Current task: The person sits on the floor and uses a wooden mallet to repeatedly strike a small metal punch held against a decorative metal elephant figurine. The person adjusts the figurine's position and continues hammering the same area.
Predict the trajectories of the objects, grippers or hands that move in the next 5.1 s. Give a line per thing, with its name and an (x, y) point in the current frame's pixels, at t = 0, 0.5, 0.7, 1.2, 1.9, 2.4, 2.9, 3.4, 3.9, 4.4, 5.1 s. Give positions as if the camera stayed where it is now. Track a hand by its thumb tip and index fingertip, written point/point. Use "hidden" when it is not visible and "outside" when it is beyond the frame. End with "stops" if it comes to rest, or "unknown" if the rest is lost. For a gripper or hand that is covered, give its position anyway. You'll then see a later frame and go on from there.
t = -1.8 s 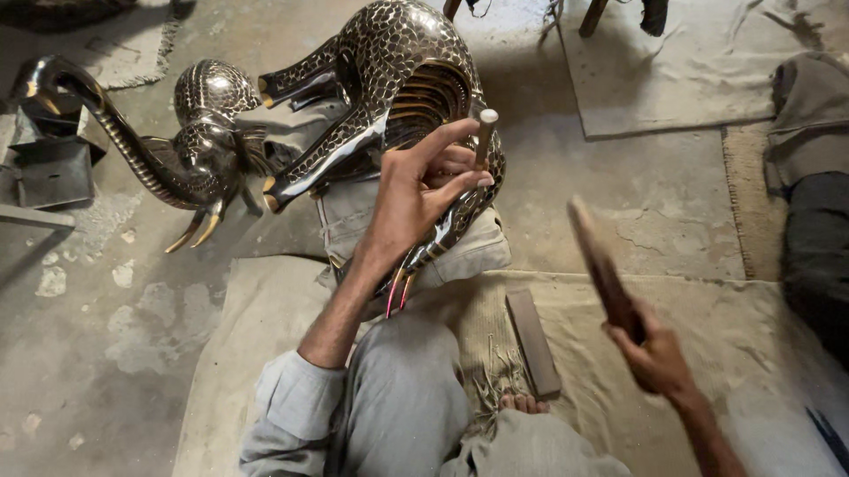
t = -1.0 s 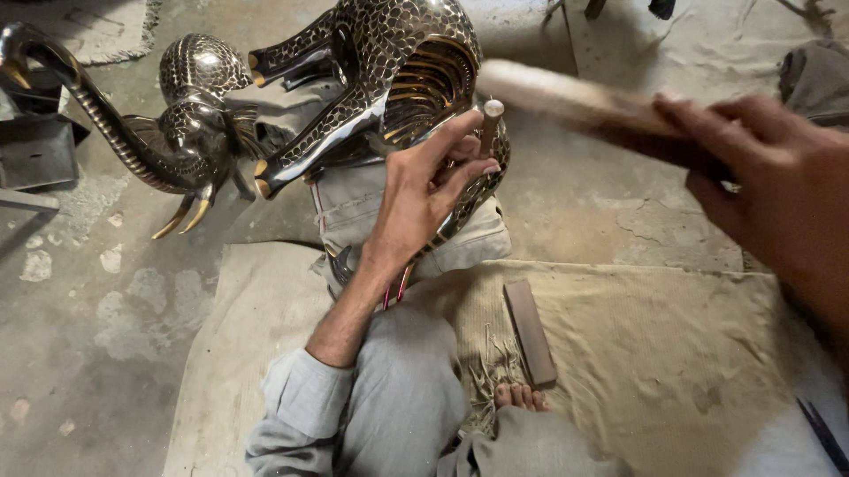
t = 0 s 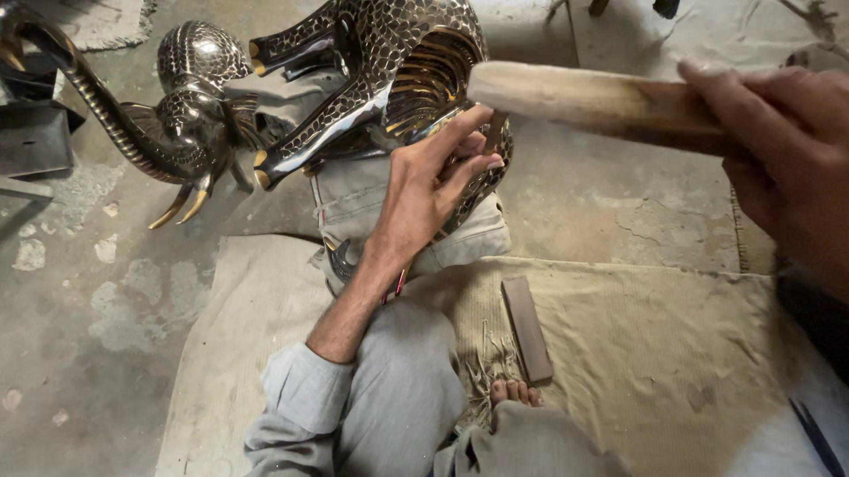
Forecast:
wooden mallet stick: (610, 106) (616, 108) (631, 91) (622, 106) (704, 72) (707, 73) (738, 59) (734, 56) (723, 51) (685, 54) (641, 88)
right hand: (734, 153)/(713, 60) (734, 141)/(717, 57) (736, 151)/(711, 65) (735, 140)/(718, 55) (746, 137)/(717, 60) (754, 137)/(713, 66) (765, 145)/(732, 64) (755, 138)/(740, 53) (746, 138)/(756, 33) (740, 141)/(710, 69) (756, 139)/(743, 55)

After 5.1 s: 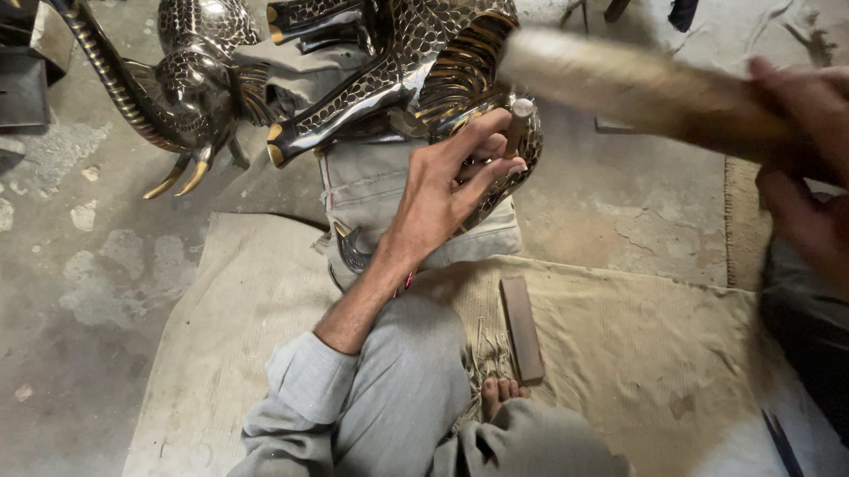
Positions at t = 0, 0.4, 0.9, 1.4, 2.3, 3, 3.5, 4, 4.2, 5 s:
wooden mallet stick: (663, 98) (655, 104) (651, 115) (664, 103) (671, 112) (690, 100) (712, 82) (657, 91) (658, 93) (644, 115)
right hand: (769, 160)/(772, 75) (770, 151)/(762, 73) (760, 162)/(750, 84) (764, 173)/(767, 83) (766, 167)/(763, 85) (757, 177)/(764, 83) (751, 179)/(742, 86) (758, 155)/(747, 67) (758, 162)/(744, 74) (760, 164)/(745, 76)

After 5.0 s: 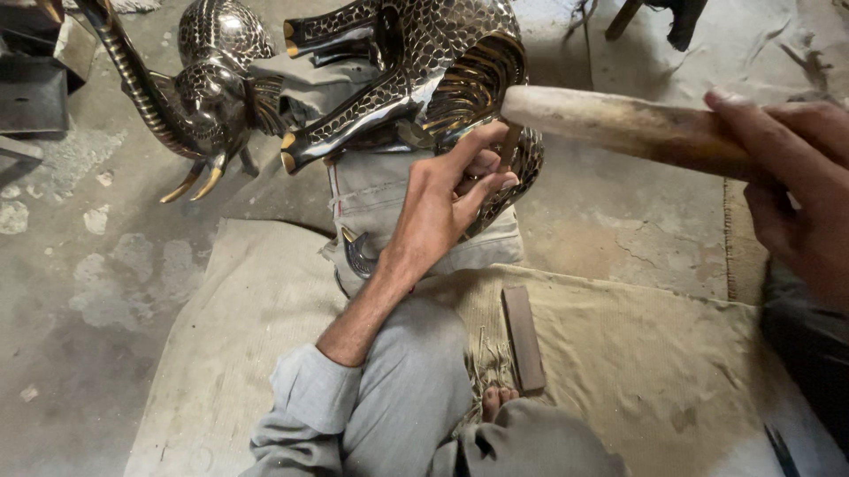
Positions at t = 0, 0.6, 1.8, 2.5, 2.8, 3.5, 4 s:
wooden mallet stick: (643, 130) (659, 108) (650, 108) (643, 110) (659, 95) (648, 93) (683, 75)
right hand: (756, 179)/(740, 95) (757, 158)/(749, 75) (757, 155)/(739, 75) (748, 166)/(735, 84) (757, 160)/(742, 68) (741, 158)/(726, 67) (748, 156)/(746, 64)

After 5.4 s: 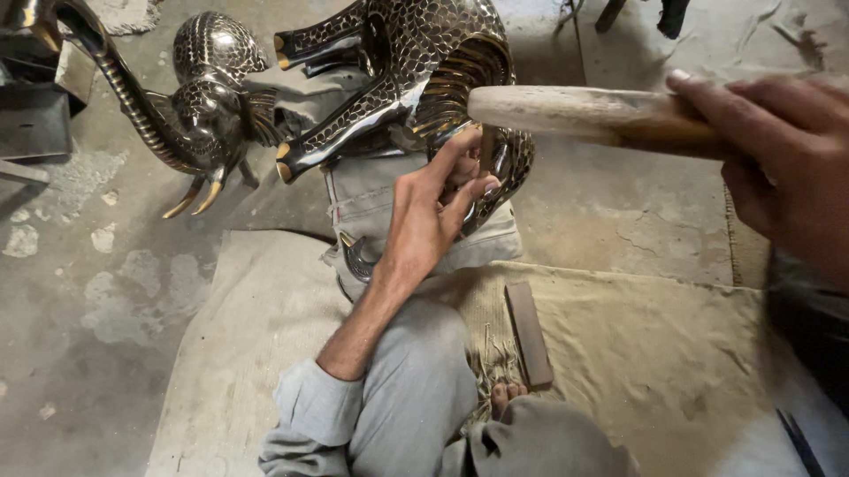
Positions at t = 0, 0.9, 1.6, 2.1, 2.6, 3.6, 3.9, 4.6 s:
wooden mallet stick: (610, 118) (615, 96) (612, 127) (623, 119) (627, 121) (608, 159) (591, 168) (595, 173)
small metal punch: (487, 148) (487, 148) (488, 153) (491, 157) (491, 162) (480, 173) (475, 184) (474, 189)
left hand: (493, 180)/(482, 128) (488, 186)/(475, 135) (489, 190)/(476, 140) (485, 191)/(480, 142) (485, 196)/(480, 146) (482, 203)/(473, 158) (478, 202)/(470, 162) (477, 209)/(470, 171)
right hand: (727, 153)/(684, 86) (726, 147)/(703, 60) (718, 172)/(692, 92) (712, 185)/(696, 97) (711, 194)/(683, 118) (735, 191)/(692, 127) (723, 181)/(685, 136) (722, 196)/(687, 142)

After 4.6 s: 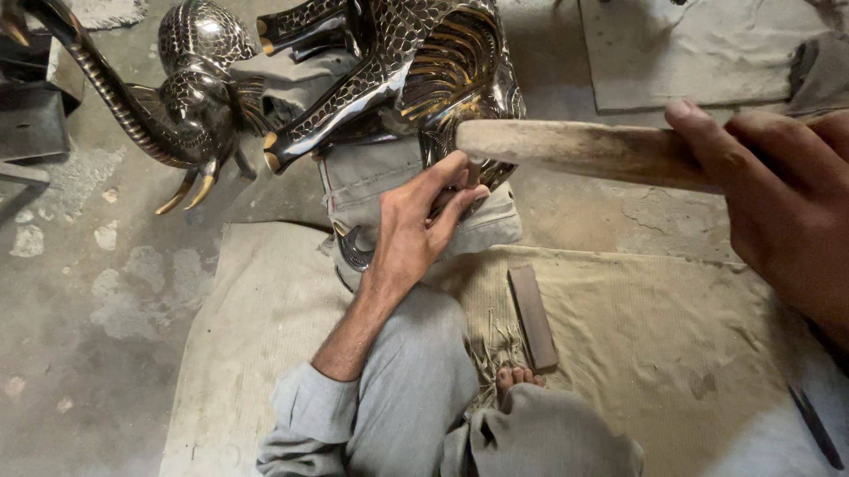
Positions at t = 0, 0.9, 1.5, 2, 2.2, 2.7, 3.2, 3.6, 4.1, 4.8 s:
wooden mallet stick: (597, 150) (592, 158) (590, 165) (601, 150) (609, 132) (616, 146) (606, 144) (590, 148) (625, 126) (685, 146)
small metal punch: (472, 172) (467, 177) (464, 183) (468, 164) (468, 166) (468, 165) (466, 168) (464, 169) (467, 166) (529, 169)
left hand: (476, 193)/(468, 153) (472, 192)/(462, 147) (469, 198)/(463, 166) (466, 188)/(461, 145) (466, 190)/(460, 147) (464, 191)/(459, 149) (465, 189)/(456, 148) (464, 190)/(453, 148) (463, 193)/(456, 155) (499, 196)/(533, 144)
right hand: (731, 169)/(693, 113) (721, 170)/(695, 115) (728, 184)/(690, 129) (698, 173)/(660, 121) (703, 169)/(695, 108) (711, 162)/(700, 105) (728, 161)/(702, 103) (711, 156)/(688, 97) (705, 155)/(707, 86) (646, 245)/(696, 190)

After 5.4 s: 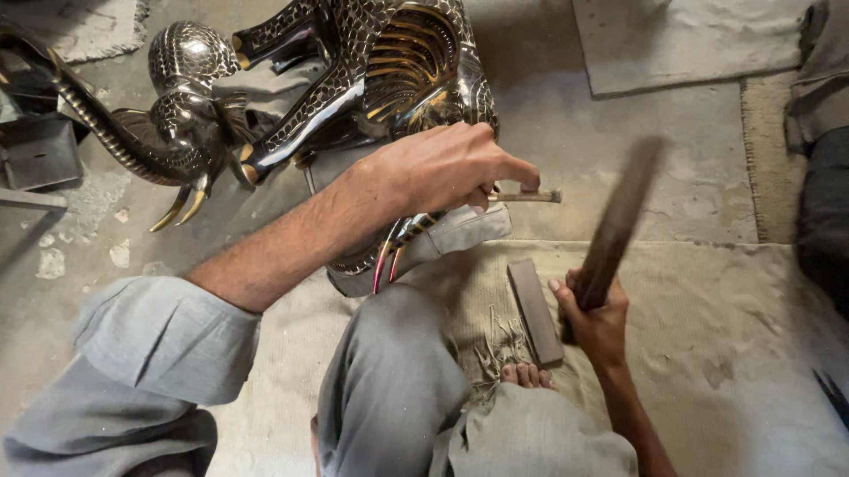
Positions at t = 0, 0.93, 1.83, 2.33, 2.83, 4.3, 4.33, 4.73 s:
wooden mallet stick: (617, 232) (633, 247) (592, 251) (637, 254) (640, 250) (638, 272) stops
right hand: (558, 282)/(577, 271) (559, 274)/(566, 276) (549, 277)/(552, 276) (552, 275)/(561, 275) (559, 273)/(567, 273) (548, 279)/(562, 279) (550, 280)/(564, 279) (553, 290)/(581, 275)

